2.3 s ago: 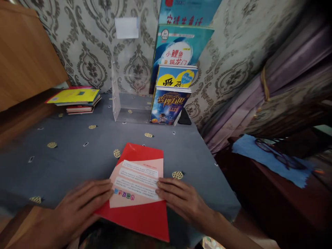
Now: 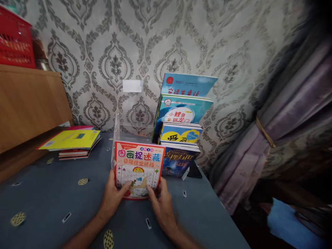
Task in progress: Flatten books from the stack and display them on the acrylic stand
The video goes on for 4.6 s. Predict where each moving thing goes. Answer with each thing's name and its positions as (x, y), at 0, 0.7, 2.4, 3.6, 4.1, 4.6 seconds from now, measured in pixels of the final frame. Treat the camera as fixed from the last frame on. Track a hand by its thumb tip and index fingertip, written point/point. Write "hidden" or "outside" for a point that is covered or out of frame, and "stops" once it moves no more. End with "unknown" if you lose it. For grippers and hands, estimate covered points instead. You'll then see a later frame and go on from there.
red picture puzzle book: (138, 171) (139, 171) (133, 75) (138, 99) stops
left hand: (131, 179)/(122, 170) (130, 179)/(122, 168) (117, 86)/(119, 82) unknown
right hand: (149, 185)/(151, 178) (151, 185)/(151, 177) (161, 79)/(154, 77) (159, 74)/(154, 74) (161, 73)/(154, 76) (159, 75)/(153, 76)

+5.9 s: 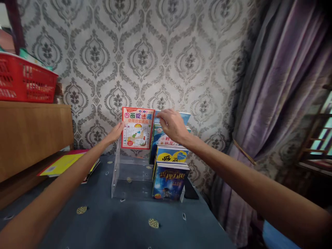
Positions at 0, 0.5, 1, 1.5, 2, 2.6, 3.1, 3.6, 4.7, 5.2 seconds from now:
yellow math workbook: (66, 165) (71, 164) (72, 165) (68, 195) (67, 226) (96, 242) (125, 244) stops
left hand: (124, 121)/(126, 125) (93, 168)/(88, 161) (79, 173)/(82, 170) (64, 224)/(75, 209) (58, 207)/(60, 195) (76, 224)/(78, 208) (97, 234)/(102, 215) (103, 227)/(104, 211) (127, 224)/(130, 212) (128, 224)/(130, 211)
right hand: (161, 120)/(154, 119) (136, 234)/(126, 237) (140, 235)/(132, 238) (139, 236)/(131, 238) (138, 236)/(128, 242) (136, 238)/(129, 233) (137, 244)/(130, 235) (137, 245)/(130, 235) (132, 234)/(127, 214) (139, 233)/(136, 215)

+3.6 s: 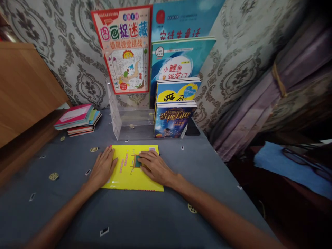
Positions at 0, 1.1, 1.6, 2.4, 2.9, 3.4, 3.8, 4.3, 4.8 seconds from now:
left hand: (115, 159)/(115, 150) (133, 156)/(135, 149) (134, 156)/(135, 148) (147, 160)/(150, 151) (154, 186)/(164, 182) (153, 189)/(163, 184) (129, 154)/(132, 148) (101, 158)/(110, 152) (89, 185)/(103, 178)
right hand: (141, 167)/(136, 162) (137, 161)/(132, 150) (143, 160)/(140, 150) (160, 151)/(151, 145) (158, 154)/(150, 147) (154, 159)/(149, 152) stops

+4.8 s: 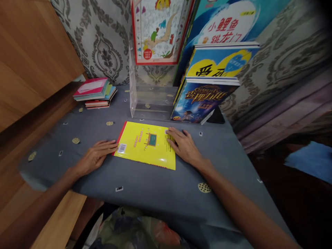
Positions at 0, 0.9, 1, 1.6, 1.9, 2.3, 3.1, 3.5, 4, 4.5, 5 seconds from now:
left hand: (107, 152)/(119, 149) (130, 169)/(142, 163) (131, 170)/(144, 163) (131, 169)/(144, 163) (134, 170)/(146, 162) (162, 185)/(165, 161) (155, 176)/(156, 154) (139, 159)/(139, 141) (132, 157)/(132, 141) (133, 157)/(131, 142) (151, 162)/(153, 145)
right hand: (169, 139)/(165, 133) (169, 140)/(164, 134) (161, 150)/(156, 141) (148, 190)/(151, 164) (159, 191)/(163, 166) (161, 190)/(164, 168) (162, 190)/(164, 169) (161, 190)/(163, 168) (123, 172)/(130, 146) (153, 170)/(160, 146) (155, 170)/(162, 147)

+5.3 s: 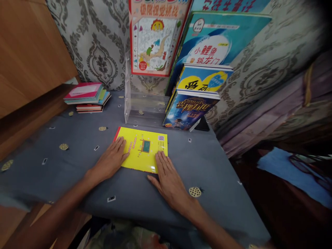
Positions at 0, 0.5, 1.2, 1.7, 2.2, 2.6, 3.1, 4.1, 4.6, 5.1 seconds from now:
yellow math workbook: (139, 148) (139, 148) (139, 148) (139, 148) (139, 148) (142, 151) (144, 172) (148, 160) (137, 145) (140, 156)
left hand: (129, 154)/(127, 142) (134, 143)/(132, 134) (132, 141)/(132, 132) (132, 141)/(132, 132) (132, 140)/(126, 130) (131, 142)/(132, 136) (141, 216)/(150, 173) (127, 158)/(124, 168) (115, 128)/(120, 131) (125, 140)/(120, 145)
right hand: (148, 175)/(155, 153) (149, 176)/(155, 153) (131, 146)/(135, 134) (147, 147)/(154, 135) (151, 147)/(158, 136) (151, 149)/(158, 137) (159, 169)/(164, 155) (190, 172)/(172, 164) (159, 146)/(155, 145) (154, 154)/(158, 156)

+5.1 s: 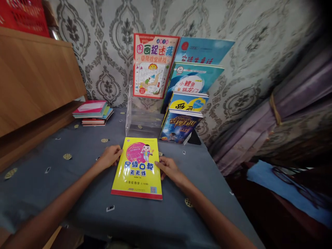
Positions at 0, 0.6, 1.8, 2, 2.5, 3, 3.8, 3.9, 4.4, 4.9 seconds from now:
left hand: (126, 151)/(121, 155) (127, 148)/(130, 143) (125, 147)/(129, 143) (125, 146)/(129, 143) (128, 148)/(131, 144) (140, 149)/(142, 145) (155, 164)/(162, 160) (155, 168)/(162, 165) (156, 199)/(169, 195) (157, 206)/(167, 197)
right hand: (151, 163)/(155, 166) (156, 158)/(158, 164) (148, 152)/(148, 144) (149, 152)/(148, 144) (154, 148)/(150, 143) (157, 144)/(152, 140) (156, 144)/(151, 140) (156, 144)/(151, 140) (156, 144)/(151, 141) (154, 147)/(150, 142)

